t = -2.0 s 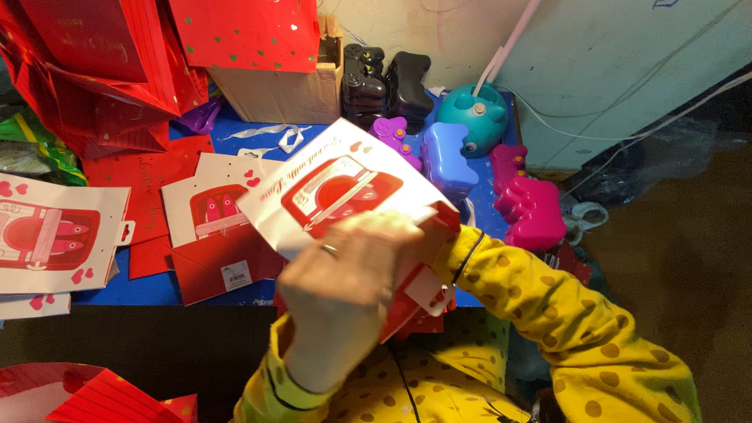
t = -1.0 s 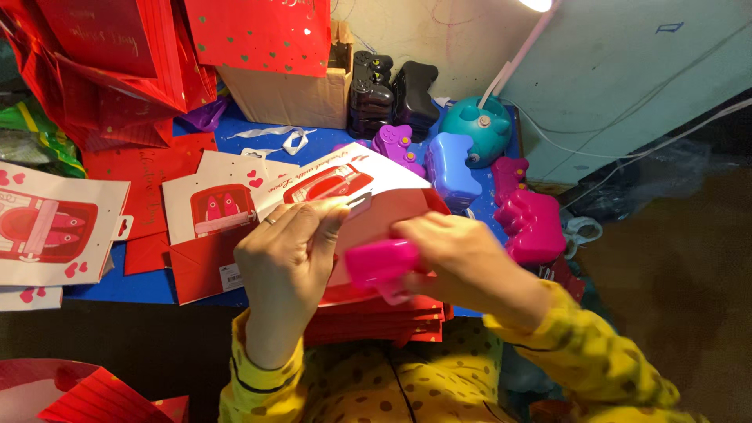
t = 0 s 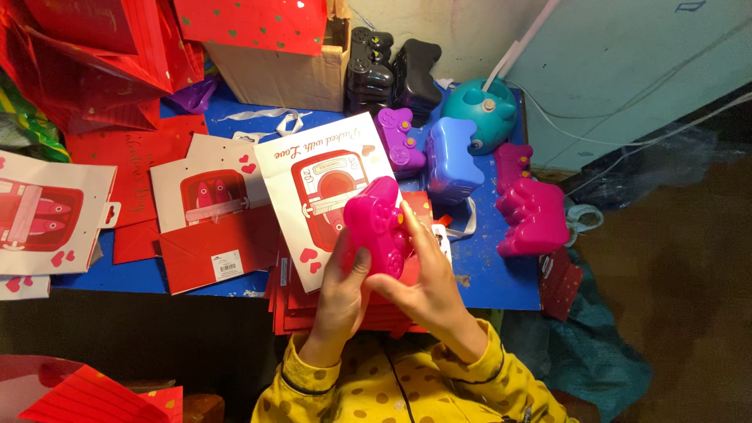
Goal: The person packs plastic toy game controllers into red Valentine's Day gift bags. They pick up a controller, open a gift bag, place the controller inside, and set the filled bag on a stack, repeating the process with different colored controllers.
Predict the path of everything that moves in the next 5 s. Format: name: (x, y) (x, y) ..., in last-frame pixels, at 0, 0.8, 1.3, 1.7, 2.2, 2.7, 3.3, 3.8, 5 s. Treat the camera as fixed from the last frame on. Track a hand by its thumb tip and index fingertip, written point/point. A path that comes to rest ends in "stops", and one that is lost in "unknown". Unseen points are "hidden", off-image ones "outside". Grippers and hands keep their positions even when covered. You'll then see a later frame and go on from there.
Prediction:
pink controller front shell with buttons: (385, 227) (418, 216) (440, 219) (444, 230) (610, 238) (566, 158) (535, 152) (521, 165) (503, 164)
plain pink controller back shell: (364, 230) (359, 231) (353, 234) (354, 241) (379, 251) (429, 263) (544, 285) (533, 290) (527, 296)
left hand: (365, 247)/(370, 217) (353, 250)/(363, 226) (328, 248)/(357, 219) (325, 256)/(355, 227) (346, 247)/(388, 246) (424, 261)/(430, 231) (529, 316)/(548, 260) (518, 318)/(537, 263) (515, 326)/(525, 270)
right hand: (371, 275)/(404, 206) (412, 258)/(410, 211) (484, 234)/(436, 205) (509, 249)/(450, 214) (627, 256)/(631, 221) (564, 169)/(583, 143) (544, 165)/(560, 137) (531, 173)/(547, 145) (495, 167)/(522, 145)

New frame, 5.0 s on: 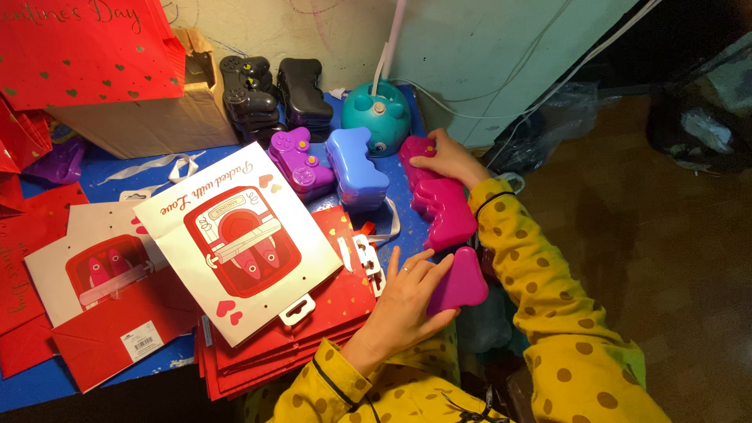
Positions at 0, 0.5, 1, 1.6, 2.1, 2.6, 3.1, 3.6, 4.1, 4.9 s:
plain pink controller back shell: (458, 281) (455, 281) (444, 268) (427, 219) (451, 208) (443, 212) (442, 216) (442, 219) stops
left hand: (455, 312)/(450, 257) (452, 312)/(447, 257) (440, 298)/(432, 244) (428, 244)/(397, 197) (434, 234)/(416, 211) (441, 237)/(423, 214) (439, 238)/(419, 214) (442, 248)/(427, 221) (445, 255)/(428, 235) (397, 289)/(390, 251)
right hand: (409, 161)/(430, 135) (407, 170)/(428, 139) (422, 159)/(433, 142) (439, 222)/(428, 184) (466, 165)/(449, 170) (442, 173)/(433, 173) (427, 180)/(430, 178) (424, 185)/(427, 183) (420, 198)/(425, 192) (412, 218)/(411, 193)

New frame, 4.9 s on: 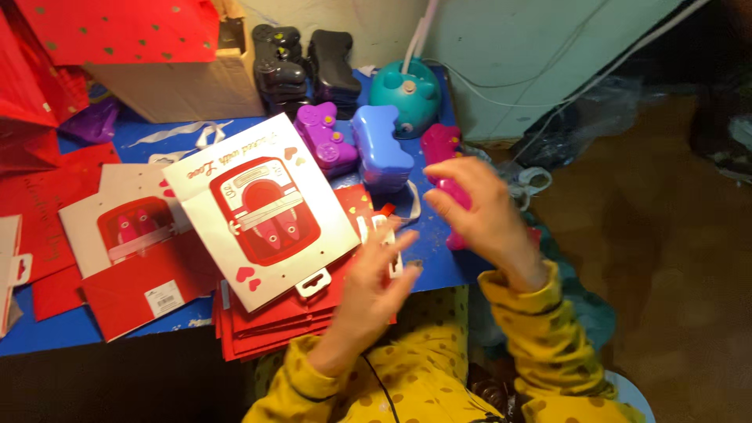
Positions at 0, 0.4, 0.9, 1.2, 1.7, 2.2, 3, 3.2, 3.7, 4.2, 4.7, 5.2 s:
white 'Packed with Love' gift bag: (263, 213) (268, 211) (296, 257) (311, 264) (303, 260) (166, 240) (125, 252) stops
red Valentine's gift bag: hidden outside outside outside outside outside outside outside (41, 352) (277, 262) (294, 263) (312, 231)
left hand: (413, 272)/(409, 234) (229, 221)/(192, 198) (224, 252)/(141, 230) (266, 277)/(253, 250) (280, 271)/(235, 239) (154, 310)/(135, 298) (206, 318)/(147, 322) (208, 312)/(171, 300) (214, 319)/(215, 306) (222, 304)/(209, 296) (228, 252)/(238, 243) (239, 252)/(253, 218)
right hand: (434, 201)/(435, 176) (327, 211)/(336, 169) (355, 206)/(340, 178) (332, 231)/(323, 194) (332, 247)/(323, 220) (292, 265)/(271, 226) outside outside (121, 323)/(67, 320) (330, 211)/(317, 206) (358, 258)/(337, 258) (324, 337)/(318, 315)

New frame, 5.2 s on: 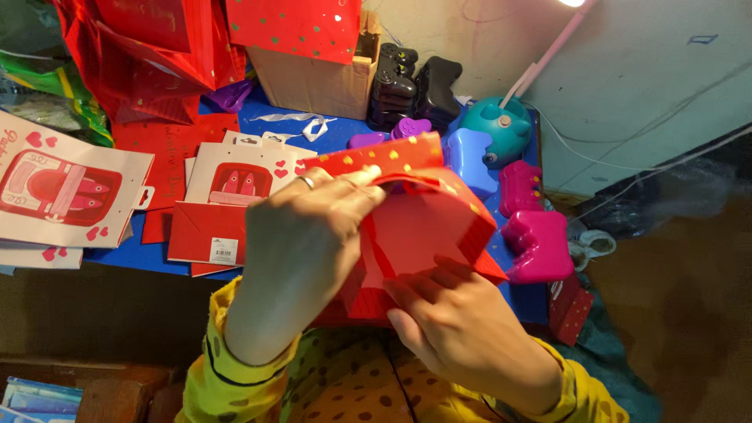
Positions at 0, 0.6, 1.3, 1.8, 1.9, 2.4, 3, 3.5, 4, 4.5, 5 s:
red Valentine's gift bag: (399, 223) (386, 222) (358, 238) (367, 195) (367, 195) (367, 195) (367, 195) (359, 197) (354, 212) stops
purple toy controller: hidden hidden hidden (480, 242) (470, 242) (417, 220) (423, 179) (420, 137) (415, 137) stops
left hand: (353, 218)/(374, 193) (347, 216)/(372, 183) (337, 264)/(359, 240) (404, 305)/(403, 271) (396, 272)/(395, 243) (382, 231)/(398, 228) (397, 240)/(390, 218) (374, 277)/(386, 257) (382, 302)/(388, 288) stops
right hand: (396, 318)/(393, 297) (395, 273)/(387, 257) (369, 289)/(363, 268) (479, 267)/(474, 257) (473, 267)/(471, 254) (446, 250)/(448, 208) (437, 224)/(449, 198) (438, 167)/(442, 143) (432, 169)/(438, 149) (434, 168)/(437, 152) (426, 172)/(429, 145)

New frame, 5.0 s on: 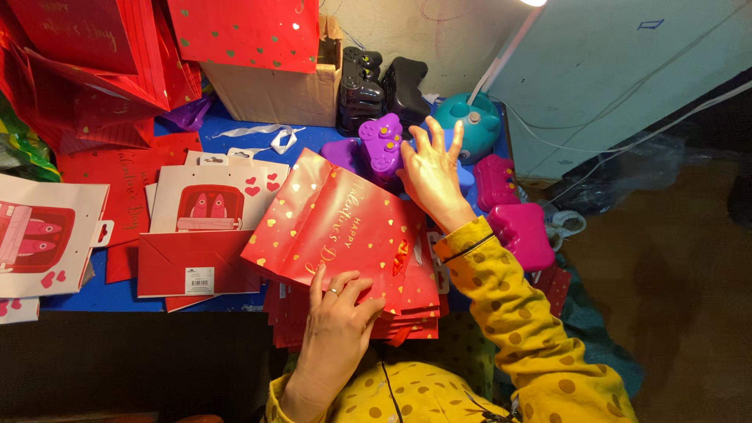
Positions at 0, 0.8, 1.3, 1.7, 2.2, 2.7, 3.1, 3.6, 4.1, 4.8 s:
red Valentine's gift bag: (338, 230) (341, 234) (350, 245) (359, 246) (363, 256) (364, 261) (350, 318) stops
red Valentine's gift bag with white hang tabs: hidden hidden hidden hidden hidden outside outside outside outside (351, 212)
red Valentine's gift bag: hidden hidden hidden hidden hidden hidden outside outside outside (172, 181)
left hand: (378, 313)/(380, 302) (287, 264)/(233, 227) (328, 270)/(320, 254) (317, 256)/(309, 233) (350, 276)/(330, 248) (337, 281)/(335, 262) (304, 420)/(303, 403) outside outside (127, 216)/(110, 175)
right hand: (401, 174)/(403, 147) (320, 283)/(315, 228) (330, 300)/(333, 260) (334, 323)/(337, 270) (371, 303)/(380, 275) (372, 287)/(392, 292) (308, 389)/(281, 364) outside outside (406, 244)/(404, 199)

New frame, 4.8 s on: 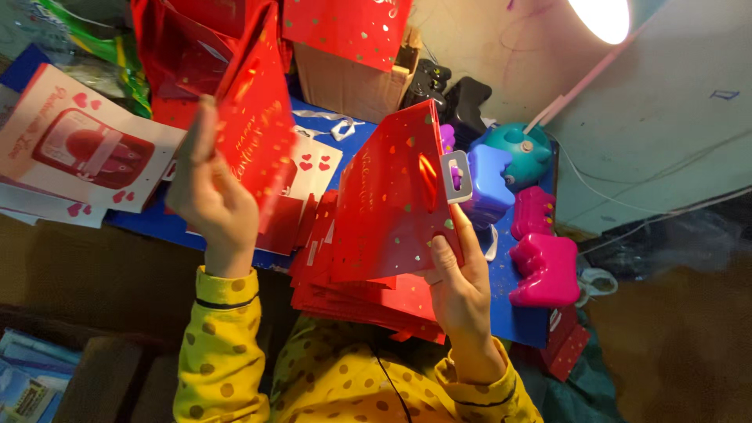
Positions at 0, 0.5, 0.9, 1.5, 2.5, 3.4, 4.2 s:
red Valentine's gift bag with white hang tabs: (394, 200) (382, 231) (394, 242) (434, 218) (398, 207) (386, 209) (386, 209)
red Valentine's gift bag: (253, 129) (263, 184) stops
pink controller front shell with buttons: hidden hidden hidden hidden hidden (448, 252) (413, 273)
plain pink controller back shell: hidden hidden hidden hidden hidden (464, 244) (457, 268)
left hand: (212, 147)/(212, 107) (341, 170)/(335, 125) (370, 220)/(380, 192) (426, 229)/(423, 230) (386, 198)/(388, 195) (450, 290)/(432, 222) (410, 295)/(416, 238)
right hand: (438, 239)/(445, 199) (452, 249)/(443, 227) (444, 241)/(436, 221) (442, 308)/(448, 299) (403, 236)/(389, 209) (434, 285)/(471, 248) (473, 289)/(445, 259)

